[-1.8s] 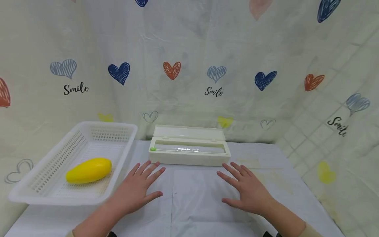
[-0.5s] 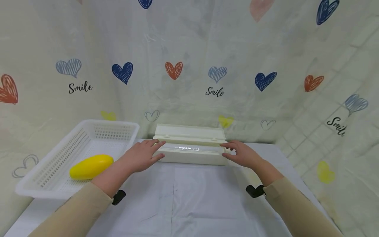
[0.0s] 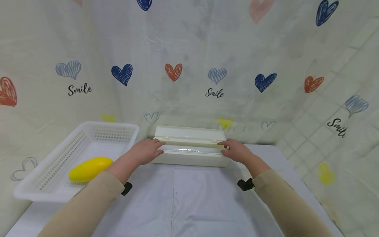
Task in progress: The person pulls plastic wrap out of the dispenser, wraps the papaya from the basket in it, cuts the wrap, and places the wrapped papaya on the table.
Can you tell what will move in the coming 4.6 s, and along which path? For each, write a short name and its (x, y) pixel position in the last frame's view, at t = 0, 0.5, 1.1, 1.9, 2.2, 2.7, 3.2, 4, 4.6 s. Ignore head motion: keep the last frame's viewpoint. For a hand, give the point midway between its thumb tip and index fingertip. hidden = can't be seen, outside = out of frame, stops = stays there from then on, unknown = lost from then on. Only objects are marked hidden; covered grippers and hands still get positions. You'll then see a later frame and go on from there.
left hand: (169, 149) (167, 150) (166, 147) (167, 145) (166, 143) (167, 141) (168, 142) (169, 137) (168, 135)
right hand: (225, 149) (223, 150) (224, 150) (225, 144) (226, 144) (228, 142) (227, 140) (229, 139) (227, 142)

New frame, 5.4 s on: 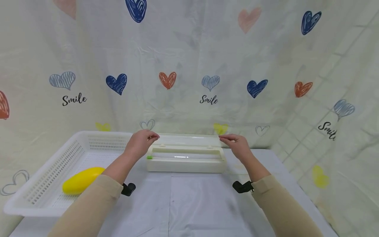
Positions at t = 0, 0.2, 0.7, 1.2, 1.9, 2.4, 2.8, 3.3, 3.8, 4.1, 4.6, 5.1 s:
clear plastic wrap sheet: (188, 147) (189, 146) (189, 144) (189, 141) (190, 139) (191, 136) (192, 135) (192, 133) (193, 133) (193, 137) (194, 151) (193, 177)
left hand: (163, 140) (163, 138) (163, 133) (163, 128) (163, 121) (163, 116) (162, 113) (162, 109) (161, 110) (160, 120) (157, 149) (157, 192)
right hand: (225, 138) (226, 137) (228, 132) (230, 128) (233, 122) (236, 117) (238, 114) (240, 111) (243, 112) (245, 120) (249, 147) (250, 188)

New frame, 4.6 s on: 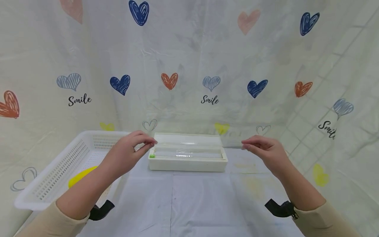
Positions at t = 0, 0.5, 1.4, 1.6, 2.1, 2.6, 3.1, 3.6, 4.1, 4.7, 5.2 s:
clear plastic wrap sheet: (194, 149) (193, 174) (190, 191) stops
left hand: (159, 147) (159, 188) (157, 225) (156, 226) (159, 223) (158, 226) (158, 218) (154, 215) (134, 180) (109, 165) (102, 169)
right hand: (249, 145) (250, 185) (235, 228) (234, 229) (228, 226) (228, 225) (229, 221) (231, 211) (232, 181) (229, 158) (228, 157)

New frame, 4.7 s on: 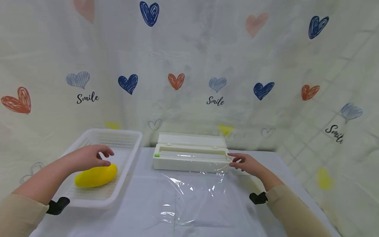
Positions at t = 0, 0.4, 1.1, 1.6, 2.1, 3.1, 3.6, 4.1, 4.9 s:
yellow papaya: (96, 176) (96, 176) (98, 173) (100, 173) (101, 172) (110, 152) (138, 153) (164, 166) (193, 179)
left hand: (116, 163) (108, 167) (111, 171) (113, 171) (115, 170) (123, 148) (149, 151) (175, 165) (205, 180)

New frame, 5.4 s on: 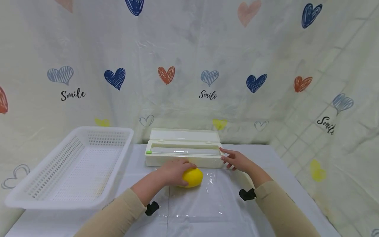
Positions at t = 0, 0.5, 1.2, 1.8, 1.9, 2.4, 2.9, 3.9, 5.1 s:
clear plastic wrap sheet: (188, 190) (188, 190) (188, 190) (188, 190) (188, 190) (187, 190) (187, 188) (188, 175) (188, 175)
left hand: (197, 176) (197, 177) (187, 177) (157, 213) (155, 216) (154, 214) (157, 208) (162, 176) (165, 175)
right hand: (226, 155) (226, 154) (228, 162) (225, 210) (225, 215) (225, 218) (226, 211) (226, 179) (220, 175)

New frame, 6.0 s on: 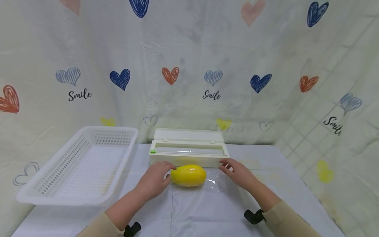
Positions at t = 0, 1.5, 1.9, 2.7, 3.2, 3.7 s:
yellow papaya: (188, 176) (188, 172) (188, 172) (191, 168) (191, 165) (190, 162)
clear plastic wrap sheet: (191, 176) (190, 172) (190, 172) (192, 168) (192, 165) (192, 162)
left hand: (176, 173) (190, 176) (191, 176) (193, 169) (194, 166) (193, 162)
right hand: (224, 167) (199, 174) (199, 172) (202, 164) (204, 160) (198, 166)

